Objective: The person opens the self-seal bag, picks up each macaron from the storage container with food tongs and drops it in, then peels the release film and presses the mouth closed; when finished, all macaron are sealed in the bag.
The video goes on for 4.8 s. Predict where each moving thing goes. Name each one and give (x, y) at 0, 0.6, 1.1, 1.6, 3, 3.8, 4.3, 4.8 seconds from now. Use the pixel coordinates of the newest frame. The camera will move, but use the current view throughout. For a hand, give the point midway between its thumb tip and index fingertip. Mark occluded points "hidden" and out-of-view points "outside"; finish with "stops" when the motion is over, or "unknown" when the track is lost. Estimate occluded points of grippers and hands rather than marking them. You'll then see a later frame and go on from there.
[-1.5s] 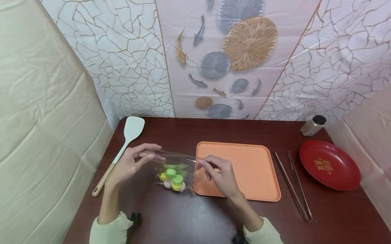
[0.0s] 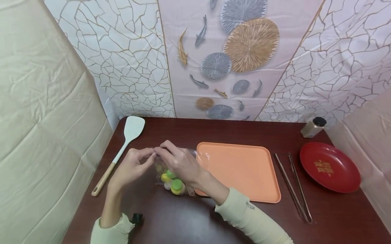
thin release film strip: hidden hidden hidden hidden hidden (182, 152) (201, 151) (220, 155)
right hand: (159, 153) (162, 152) (165, 152) (165, 153) (169, 150) (194, 149) (219, 148) (244, 153)

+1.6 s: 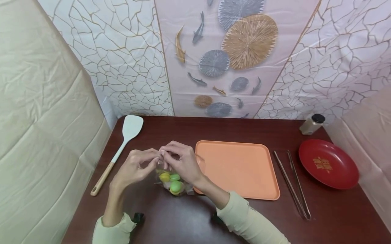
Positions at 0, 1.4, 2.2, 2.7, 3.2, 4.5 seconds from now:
thin release film strip: hidden hidden (180, 151) (199, 150) (218, 153) (261, 165)
right hand: (164, 152) (167, 149) (193, 148) (217, 147) (243, 151) (286, 160)

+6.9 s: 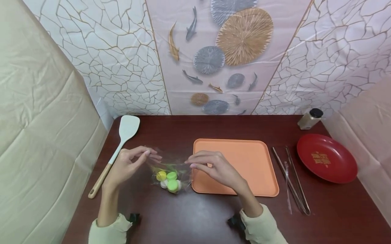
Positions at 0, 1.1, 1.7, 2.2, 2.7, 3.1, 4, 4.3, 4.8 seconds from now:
clear self-seal bag of macarons: (171, 173) (171, 173) (171, 173) (171, 174) (170, 174) (171, 174) (165, 181) (168, 173) (170, 168)
left hand: (159, 155) (155, 157) (157, 159) (160, 155) (159, 154) (160, 156) (152, 159) (161, 150) (166, 153)
right hand: (194, 164) (198, 157) (200, 162) (182, 159) (180, 164) (199, 166) (194, 158) (192, 147) (192, 146)

